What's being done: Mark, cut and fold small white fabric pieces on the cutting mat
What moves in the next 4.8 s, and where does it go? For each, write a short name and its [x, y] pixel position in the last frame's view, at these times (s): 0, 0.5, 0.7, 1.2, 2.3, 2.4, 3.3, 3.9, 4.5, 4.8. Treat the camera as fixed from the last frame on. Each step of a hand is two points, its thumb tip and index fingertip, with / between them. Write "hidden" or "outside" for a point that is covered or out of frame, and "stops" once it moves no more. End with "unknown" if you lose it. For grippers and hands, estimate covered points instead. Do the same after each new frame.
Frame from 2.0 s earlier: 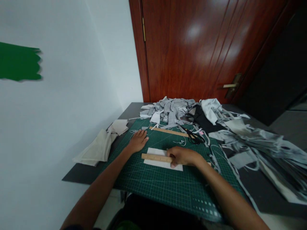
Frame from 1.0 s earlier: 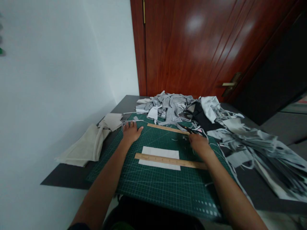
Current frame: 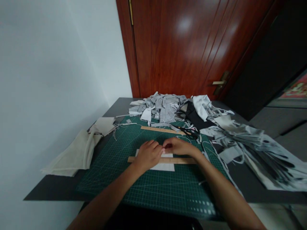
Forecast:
pink tailor's chalk: hidden hidden hidden [181, 126] [164, 152] [158, 148] [157, 156] stops
left hand: [162, 151]/[161, 153] [164, 168]/[165, 162] [163, 168]/[166, 164] [160, 165]/[164, 167] [157, 167]/[160, 168] [156, 167]/[160, 168] [156, 166]/[159, 164] [156, 168]/[159, 166] [154, 170]/[160, 164] [154, 170]/[159, 163]
right hand: [164, 149]/[167, 148] [195, 129]/[190, 129] [194, 129]/[190, 129] [180, 126]/[179, 125] [157, 145]/[161, 144] [156, 150]/[161, 148] [158, 157]/[158, 151] [159, 157]/[160, 152] [159, 157]/[164, 154] [159, 156]/[165, 153]

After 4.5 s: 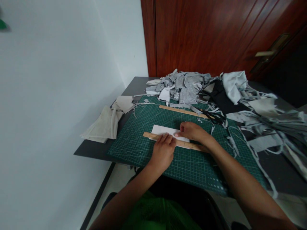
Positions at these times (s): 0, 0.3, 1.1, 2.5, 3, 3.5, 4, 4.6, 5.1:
pink tailor's chalk: [176, 135] [176, 135] [176, 135] [176, 134] [178, 131] [185, 133] [186, 134] [175, 136] [180, 140]
right hand: [176, 135]/[181, 133] [176, 135]/[182, 133] [175, 135]/[182, 131] [175, 135]/[183, 132] [179, 132]/[184, 130] [185, 134]/[188, 133] [186, 135]/[188, 133] [175, 136]/[175, 137] [179, 139]/[184, 133]

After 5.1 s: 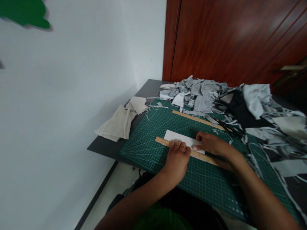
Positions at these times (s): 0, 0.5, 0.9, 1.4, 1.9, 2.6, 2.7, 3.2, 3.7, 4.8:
pink tailor's chalk: [193, 148] [194, 148] [194, 147] [195, 148] [195, 148] [204, 141] [204, 140] [202, 139] [203, 135] [203, 135]
right hand: [192, 147]/[197, 142] [192, 148]/[198, 142] [194, 148]/[199, 143] [193, 149]/[199, 143] [193, 149]/[199, 143] [201, 142]/[198, 139] [201, 141]/[200, 138] [201, 141]/[202, 141] [201, 137]/[200, 137] [201, 136]/[204, 137]

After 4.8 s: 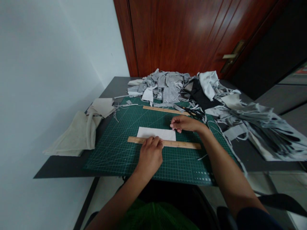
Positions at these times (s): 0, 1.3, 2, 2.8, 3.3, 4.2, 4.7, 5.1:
pink tailor's chalk: [172, 126] [170, 126] [170, 128] [170, 125] [170, 127] [170, 127] [172, 129] [172, 133]
right hand: [169, 128]/[173, 128] [167, 128]/[172, 130] [168, 129]/[172, 130] [167, 126]/[173, 129] [167, 129]/[172, 130] [166, 128]/[172, 129] [171, 132]/[173, 126] [173, 134]/[174, 129]

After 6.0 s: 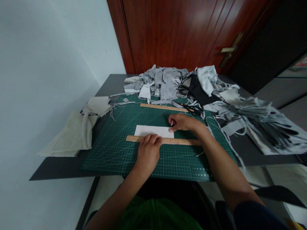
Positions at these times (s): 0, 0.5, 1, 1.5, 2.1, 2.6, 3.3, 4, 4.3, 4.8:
pink tailor's chalk: [170, 130] [171, 131] [170, 131] [170, 134] [170, 135] [170, 136] [169, 135] [169, 133] [171, 127] [172, 114]
right hand: [171, 132]/[171, 125] [172, 132]/[171, 126] [170, 132]/[171, 127] [170, 138]/[171, 137] [169, 139]/[171, 138] [170, 140]/[171, 139] [169, 140]/[170, 137] [168, 137]/[170, 135] [168, 129]/[171, 128] [169, 115]/[172, 114]

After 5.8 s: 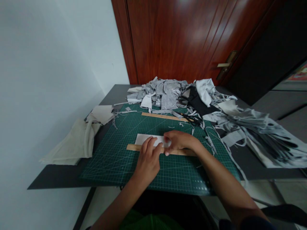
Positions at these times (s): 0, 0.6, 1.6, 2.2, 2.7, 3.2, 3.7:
wooden ruler: [162, 150] [159, 148] [166, 136] [164, 133] [160, 142] [163, 150] [162, 150]
white rectangular fabric piece: [153, 143] [153, 143] [154, 144] [152, 148] [148, 159] [159, 167] [159, 168]
left hand: [156, 152]/[163, 146] [162, 154]/[162, 154] [157, 150]/[149, 148] [160, 155]/[156, 144] [149, 155]/[143, 160] [160, 157]/[154, 159] [166, 163]/[164, 154]
right hand: [166, 155]/[166, 144] [163, 150]/[164, 147] [168, 141]/[170, 138] [163, 136]/[167, 137] [158, 144]/[164, 146] [169, 160]/[169, 150] [173, 158]/[174, 149]

